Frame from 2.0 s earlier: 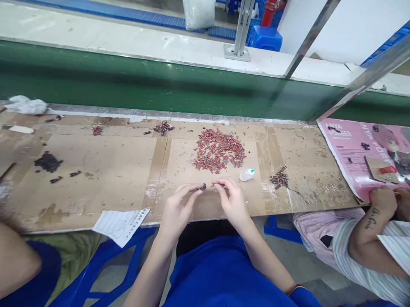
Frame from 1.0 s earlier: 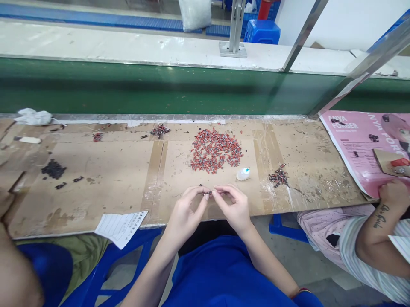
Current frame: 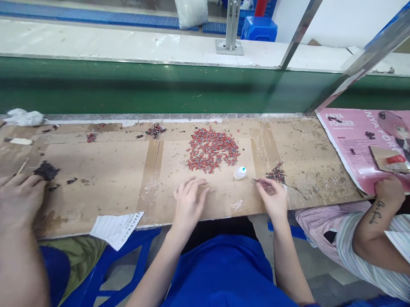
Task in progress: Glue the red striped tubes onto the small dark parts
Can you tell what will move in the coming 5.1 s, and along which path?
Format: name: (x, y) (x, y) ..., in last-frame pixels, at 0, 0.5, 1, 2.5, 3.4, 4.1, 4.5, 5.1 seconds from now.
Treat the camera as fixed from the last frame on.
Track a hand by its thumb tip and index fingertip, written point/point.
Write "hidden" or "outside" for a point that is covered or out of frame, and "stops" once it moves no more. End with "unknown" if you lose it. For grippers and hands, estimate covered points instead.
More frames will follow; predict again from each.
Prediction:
small glue bottle with blue nozzle: (240, 173) (240, 172) (239, 178) (229, 181) (229, 181) (243, 175) (241, 173) (241, 173)
small dark part: (202, 187) (206, 188) (208, 187) stops
left hand: (207, 189)/(207, 185) (200, 189)/(205, 189) (203, 186)/(206, 187) (207, 189)/(209, 191) (207, 189)/(209, 191) (205, 173)/(202, 176) (202, 173)/(204, 176) (207, 189)/(209, 188)
right hand: (256, 183)/(257, 180) (233, 179)/(239, 173) (243, 173)/(236, 175) (226, 182)/(227, 184) (225, 182)/(226, 183) (234, 177)/(246, 169) (233, 188)/(240, 182) (217, 186)/(215, 187)

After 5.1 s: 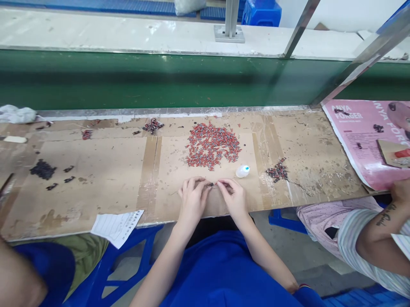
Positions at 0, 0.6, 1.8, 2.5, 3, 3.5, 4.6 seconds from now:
small glue bottle with blue nozzle: (242, 171) (242, 171) (242, 171) (242, 171) (242, 171) (242, 171) (253, 177)
small dark part: (210, 184) (212, 185) (218, 194) (260, 175) (267, 168) hidden hidden
red striped tube: (216, 183) (215, 185) (219, 194) (262, 176) (269, 169) hidden hidden
left hand: (208, 186)/(210, 185) (209, 188)/(212, 187) (220, 193)/(219, 193) (191, 182)/(185, 171) unknown
right hand: (218, 183)/(215, 184) (215, 185)/(215, 186) (220, 193)/(220, 189) (262, 179)/(260, 176) (263, 172)/(264, 167) (260, 174)/(259, 170) (254, 179)/(254, 174)

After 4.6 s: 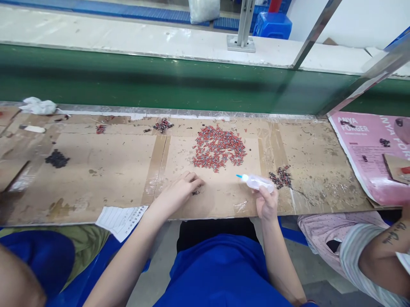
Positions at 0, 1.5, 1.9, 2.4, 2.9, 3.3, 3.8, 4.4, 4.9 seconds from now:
small glue bottle with blue nozzle: (258, 182) (234, 189) (236, 189) (235, 189) (251, 178) (244, 177) stops
small dark part: (195, 193) (213, 193) (214, 193) (214, 194) (215, 193) (213, 193) (213, 193) (213, 192) (216, 193)
left hand: (194, 185)/(206, 188) (208, 195)/(211, 193) (209, 195)/(211, 193) (208, 194)/(211, 193) (209, 192)/(212, 188) (213, 171)/(216, 174) (210, 172)/(213, 175) (209, 192)/(212, 192) (211, 193)/(214, 194)
right hand: (258, 184)/(258, 179) (230, 188)/(229, 192) (232, 189)/(230, 192) (230, 189)/(230, 192) (245, 182)/(254, 177) (234, 184)/(252, 171) (221, 191)/(218, 188) (222, 192)/(220, 192) (219, 195)/(219, 197)

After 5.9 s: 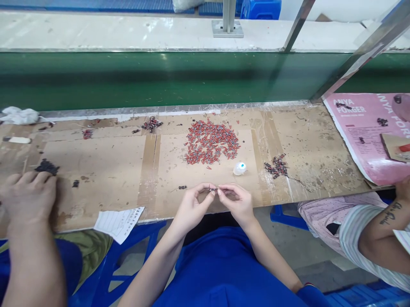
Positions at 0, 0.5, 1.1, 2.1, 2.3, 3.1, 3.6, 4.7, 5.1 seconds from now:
small glue bottle with blue nozzle: (240, 169) (240, 169) (240, 167) (238, 172) (232, 176) (227, 178) (226, 178) (238, 165) (233, 163)
small dark part: (213, 188) (241, 181) hidden hidden hidden hidden hidden hidden hidden
red striped tube: (216, 189) (243, 181) hidden hidden hidden hidden hidden hidden hidden
small dark part: (183, 187) (183, 187) (183, 187) (205, 182) stops
left hand: (215, 191)/(216, 191) (206, 188)/(204, 177) (181, 186)/(190, 185) (202, 184)/(206, 183) (202, 184)/(204, 178) (203, 183)/(204, 181) (203, 184)/(204, 183) (203, 181)/(205, 180) (204, 166)/(206, 171)
right hand: (217, 192)/(216, 190) (245, 182)/(243, 181) (239, 173)/(242, 169) (239, 171)/(236, 173) (232, 173)/(232, 178) (224, 176)/(226, 179) (225, 176)/(226, 180) (233, 172)/(244, 169) (228, 177)/(244, 163)

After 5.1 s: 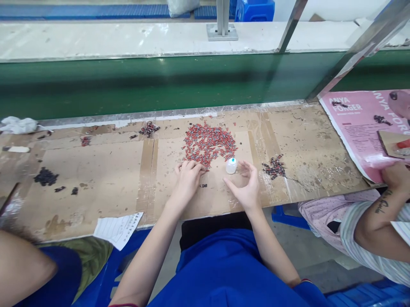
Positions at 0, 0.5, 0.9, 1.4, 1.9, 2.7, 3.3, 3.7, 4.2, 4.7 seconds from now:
small dark part: (204, 186) (210, 189) (207, 185) (211, 184) (211, 187) (216, 191) (213, 193) (213, 192) (212, 195) (212, 196)
red striped tube: hidden (213, 189) (216, 184) (212, 183) (213, 185) (217, 190) (216, 193) (216, 192) (214, 195) (214, 197)
left hand: (202, 169)/(205, 173) (206, 186)/(211, 186) (203, 185)/(207, 186) (210, 188)/(213, 185) (212, 191)/(213, 188) (213, 196)/(215, 193) (213, 195)/(217, 196) (212, 197)/(216, 194) (210, 198)/(214, 196) (212, 197)/(217, 197)
right hand: (226, 179)/(242, 164) (211, 192)/(212, 189) (214, 184)/(215, 183) (212, 184)/(215, 183) (214, 186)/(216, 185) (218, 191)/(220, 192) (218, 196)/(217, 195) (219, 195)/(217, 194) stops

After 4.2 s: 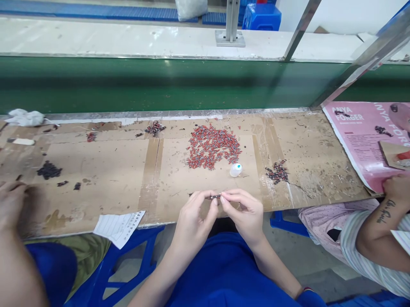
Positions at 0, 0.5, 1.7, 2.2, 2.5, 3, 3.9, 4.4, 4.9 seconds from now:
small glue bottle with blue nozzle: (235, 171) (235, 171) (235, 173) (232, 180) (228, 183) (225, 184) (226, 183) (226, 183) (243, 172)
small dark part: (191, 194) (191, 194) (211, 191) (205, 190) stops
left hand: (214, 200)/(217, 198) (216, 200)/(220, 200) (206, 192)/(210, 192) (202, 193)/(203, 191) (202, 193)/(202, 191) (203, 193)/(202, 192) (203, 192)/(202, 192) (202, 193)/(202, 192) (201, 183)/(200, 182)
right hand: (221, 199)/(218, 197) (220, 198)/(218, 196) (231, 181)/(236, 174) (230, 178)/(232, 177) (224, 181)/(226, 185) (221, 182)/(222, 185) (222, 181)/(224, 185) (223, 181)/(224, 185) (236, 174)/(250, 171)

